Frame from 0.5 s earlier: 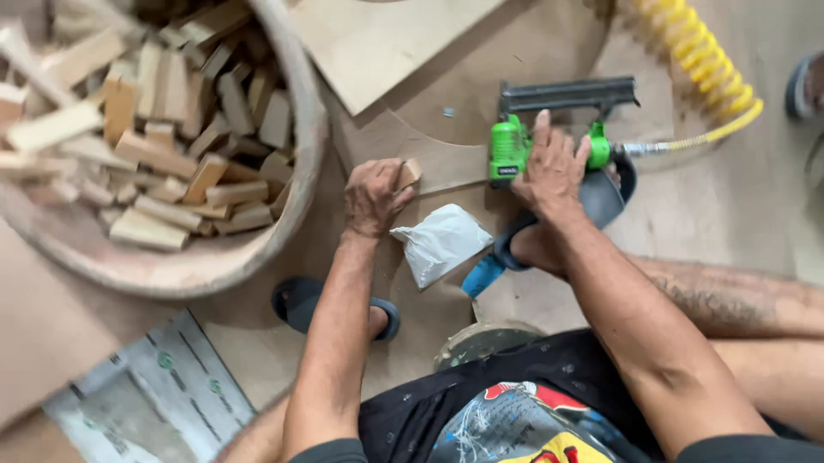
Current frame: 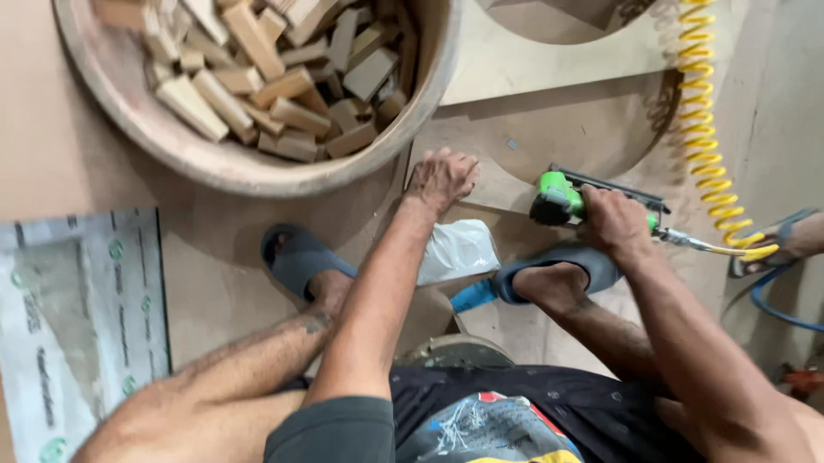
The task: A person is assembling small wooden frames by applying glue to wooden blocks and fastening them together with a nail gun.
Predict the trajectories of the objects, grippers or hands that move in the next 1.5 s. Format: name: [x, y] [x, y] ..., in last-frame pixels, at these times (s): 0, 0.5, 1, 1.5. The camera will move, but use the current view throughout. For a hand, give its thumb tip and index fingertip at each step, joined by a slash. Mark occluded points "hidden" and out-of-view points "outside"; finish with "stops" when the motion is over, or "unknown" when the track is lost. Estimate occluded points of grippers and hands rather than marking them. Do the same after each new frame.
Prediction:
green pneumatic nail gun: [579, 202] [536, 156] [516, 156] [518, 155]
right hand: [575, 225]/[583, 188] [546, 192]/[566, 180] [539, 185]/[562, 174] [542, 184]/[560, 171]

